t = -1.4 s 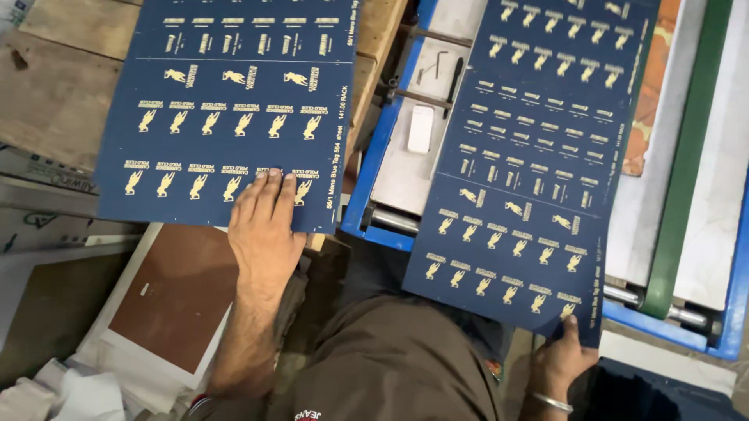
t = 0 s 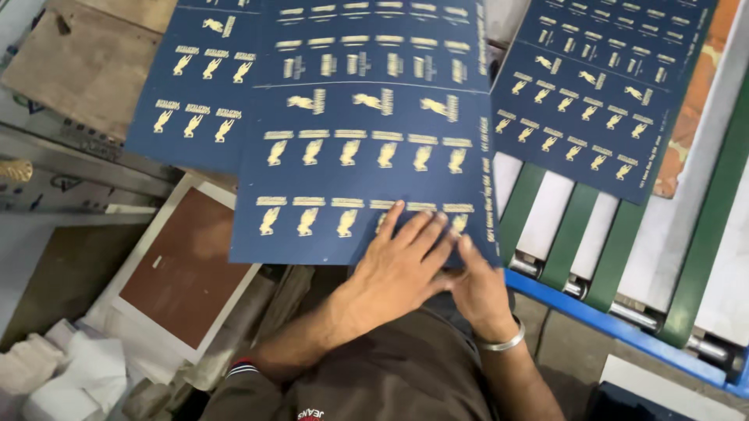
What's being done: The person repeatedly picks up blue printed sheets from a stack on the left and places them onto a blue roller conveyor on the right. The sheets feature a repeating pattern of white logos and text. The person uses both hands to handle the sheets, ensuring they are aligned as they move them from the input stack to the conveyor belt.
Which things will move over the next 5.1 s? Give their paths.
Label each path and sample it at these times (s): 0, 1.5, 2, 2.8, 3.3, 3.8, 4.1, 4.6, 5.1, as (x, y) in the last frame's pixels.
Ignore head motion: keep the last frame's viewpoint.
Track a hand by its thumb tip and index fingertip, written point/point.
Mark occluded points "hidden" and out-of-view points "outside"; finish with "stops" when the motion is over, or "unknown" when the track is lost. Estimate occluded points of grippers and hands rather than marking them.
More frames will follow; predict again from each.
blue printed sheet: (370, 103) (567, 134) (604, 25) (604, 25) (604, 25) hidden hidden hidden hidden
blue printed sheet: (199, 70) (272, 56) (371, 93) (556, 175) (560, 158) (596, 87) stops
blue printed sheet: hidden hidden (197, 47) (256, 49) (256, 50) (260, 54) (371, 90) (545, 147) (531, 205)
blue printed sheet: hidden hidden hidden hidden hidden hidden (205, 45) (205, 45) (262, 47)
left hand: (440, 278)/(446, 228) (303, 211)/(309, 175) (422, 258)/(429, 226) (302, 191)/(308, 159) (299, 197)/(308, 167) (269, 187)/(282, 154) (429, 263)/(437, 220) (319, 191)/(312, 143) (303, 198)/(312, 161)
right hand: (465, 241)/(460, 218) (583, 247)/(581, 249) (448, 265)/(439, 228) (590, 306)/(598, 298) (587, 280)/(595, 273) (527, 254)/(520, 245) (448, 252)/(441, 222) (601, 264)/(622, 259) (567, 330)/(579, 320)

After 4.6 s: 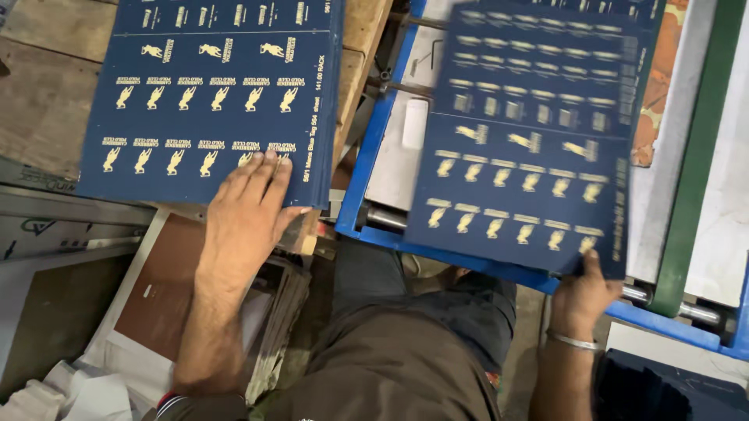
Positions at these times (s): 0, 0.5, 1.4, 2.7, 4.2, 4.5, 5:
blue printed sheet: (527, 138) (517, 197) (545, 101) (545, 101) hidden hidden hidden
blue printed sheet: (215, 64) (219, 71) (216, 72) (517, 182) (500, 38) stops
blue printed sheet: hidden hidden hidden (207, 59) (309, 103) (474, 127) (512, 178)
blue printed sheet: hidden hidden hidden hidden (139, 96) (139, 96) (205, 74)
left hand: (299, 207)/(286, 160) (283, 216)/(287, 179) (247, 206)/(248, 172) (287, 209)/(288, 177) (416, 291)/(411, 233) (307, 207)/(277, 155) (288, 218)/(281, 178)
right hand: (592, 251)/(612, 243) (563, 319)/(575, 307) (547, 244)/(537, 235) (561, 304)/(575, 294) (457, 231)/(451, 213) (576, 232)/(588, 222) (574, 302)/(583, 290)

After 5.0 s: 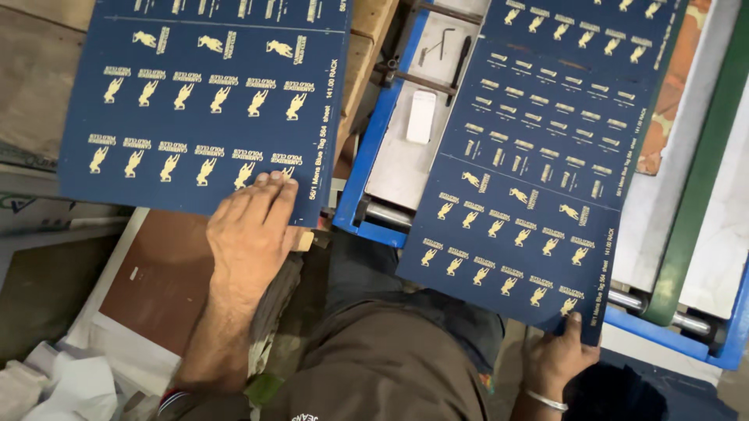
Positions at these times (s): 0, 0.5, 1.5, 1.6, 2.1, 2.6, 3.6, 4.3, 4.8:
blue printed sheet: (527, 189) (551, 140) (600, 41) (612, 16) (612, 16) (612, 16) hidden hidden hidden
blue printed sheet: (214, 64) (227, 61) (541, 128) (566, 146) (526, 198) (545, 140) (589, 36) stops
blue printed sheet: hidden hidden (214, 54) (214, 54) (220, 56) (221, 61) (444, 166) (526, 190) (548, 138)
blue printed sheet: hidden hidden hidden hidden hidden hidden (237, 81) (231, 65) (239, 67)
left hand: (295, 220)/(291, 180) (296, 222)/(297, 183) (316, 207)/(294, 152) (311, 205)/(298, 157) (280, 212)/(280, 173) (284, 223)/(285, 182) (261, 226)/(269, 170) (289, 220)/(285, 172) (294, 218)/(292, 175)
right hand: (575, 314)/(584, 302) (577, 248)/(578, 248) (595, 249)/(613, 239) (606, 264)/(624, 260) (557, 320)/(570, 310) (579, 249)/(586, 240) (562, 240)/(570, 224) (567, 312)/(570, 306) (562, 251)/(557, 246)

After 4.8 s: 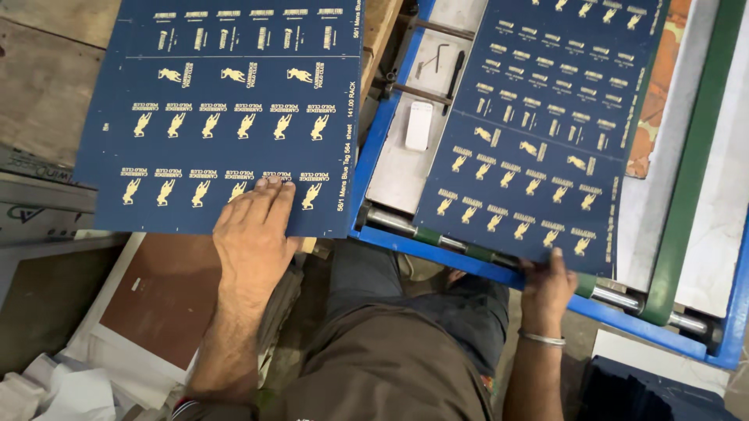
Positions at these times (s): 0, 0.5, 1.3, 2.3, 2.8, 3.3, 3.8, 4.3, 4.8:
blue printed sheet: (536, 140) (569, 15) (569, 15) (569, 15) hidden hidden hidden hidden hidden
blue printed sheet: (236, 82) (298, 108) (527, 173) (566, 14) (566, 14) (566, 14) (566, 14) (566, 14) hidden
blue printed sheet: (94, 123) (94, 123) (194, 77) (219, 70) (347, 118) (547, 154) (511, 197) (529, 142) (568, 8)
blue printed sheet: hidden hidden hidden hidden (151, 79) (151, 79) (211, 66) (217, 68) (296, 97)
left hand: (293, 226)/(290, 183) (388, 251)/(397, 214) (284, 209)/(282, 173) (259, 207)/(265, 171) (425, 292)/(429, 240) (303, 203)/(286, 157) (285, 218)/(286, 174) (291, 221)/(291, 178) (389, 250)/(392, 218)
right hand: (558, 250)/(553, 245) (442, 260)/(432, 226) (587, 281)/(599, 272) (532, 253)/(526, 247) (451, 243)/(446, 225) (595, 265)/(611, 260) (548, 314)/(559, 304) (562, 248)/(566, 247) (432, 256)/(424, 227)

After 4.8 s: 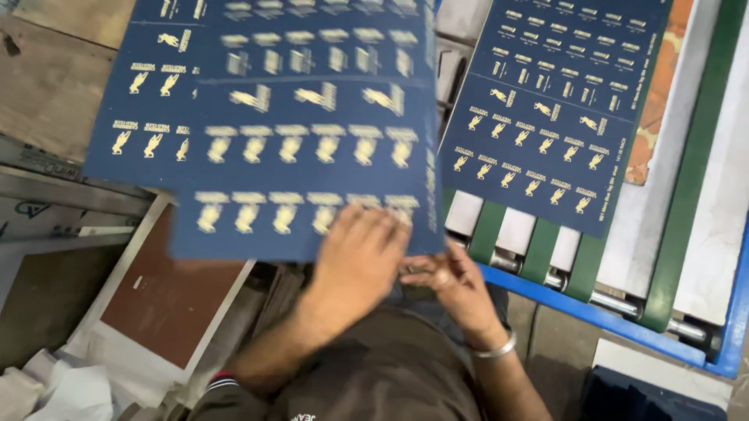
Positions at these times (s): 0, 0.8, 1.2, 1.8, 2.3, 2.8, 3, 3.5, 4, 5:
blue printed sheet: (314, 101) (545, 181) (517, 205) (544, 136) (591, 16) (591, 16) (591, 16) (591, 16) (591, 16) hidden
blue printed sheet: (146, 76) (237, 67) (231, 68) (239, 68) (363, 108) (549, 156) (556, 177) (531, 179) (567, 14) (567, 14)
blue printed sheet: hidden hidden hidden hidden (174, 68) (174, 68) (239, 57) (233, 62) (235, 65) (544, 154)
left hand: (396, 254)/(401, 222) (300, 218)/(298, 167) (295, 220)/(293, 176) (276, 218)/(284, 176) (432, 289)/(434, 239) (317, 200)/(300, 154) (308, 208)/(307, 166) (290, 209)/(289, 169) (277, 220)/(285, 175) (308, 189)/(291, 143)
right hand: (438, 262)/(431, 232) (592, 295)/(600, 288) (562, 321)/(568, 313) (548, 256)/(543, 254) (439, 248)/(433, 234) (593, 269)/(609, 261) (590, 298)/(604, 289) (560, 307)/(570, 299) (543, 258)/(534, 251) (590, 272)/(603, 266)

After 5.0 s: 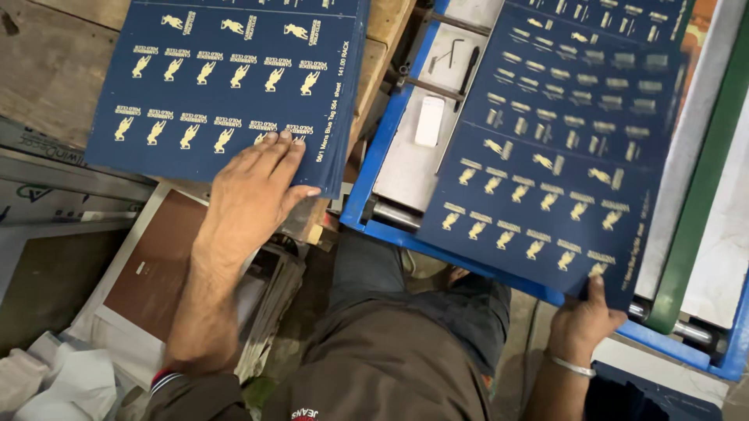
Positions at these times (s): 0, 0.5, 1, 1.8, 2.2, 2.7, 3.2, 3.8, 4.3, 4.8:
blue printed sheet: (555, 158) (523, 202) (544, 145) (591, 48) (591, 48) (591, 48) (591, 48) hidden hidden hidden
blue printed sheet: (234, 53) (232, 57) (233, 60) (378, 101) (540, 146) (522, 199) (542, 146) (564, 84) stops
blue printed sheet: hidden hidden hidden (179, 56) (179, 56) (234, 52) (238, 53) (339, 106) (530, 140) (522, 196)
blue printed sheet: hidden hidden hidden hidden hidden hidden hidden (160, 56) (160, 56) (230, 52)
left hand: (312, 190)/(296, 143) (296, 210)/(299, 168) (309, 209)/(301, 168) (418, 285)/(420, 232) (319, 197)/(306, 150) (302, 204)/(302, 167) (305, 208)/(306, 169) (434, 271)/(431, 226) (315, 189)/(296, 137) (293, 199)/(297, 161)
right hand: (596, 277)/(609, 270) (558, 325)/(568, 316) (581, 257)/(588, 251) (475, 238)/(475, 222) (600, 266)/(616, 258) (567, 323)/(582, 310) (584, 258)/(582, 252) (440, 250)/(437, 220) (590, 260)/(606, 251) (559, 320)/(568, 311)

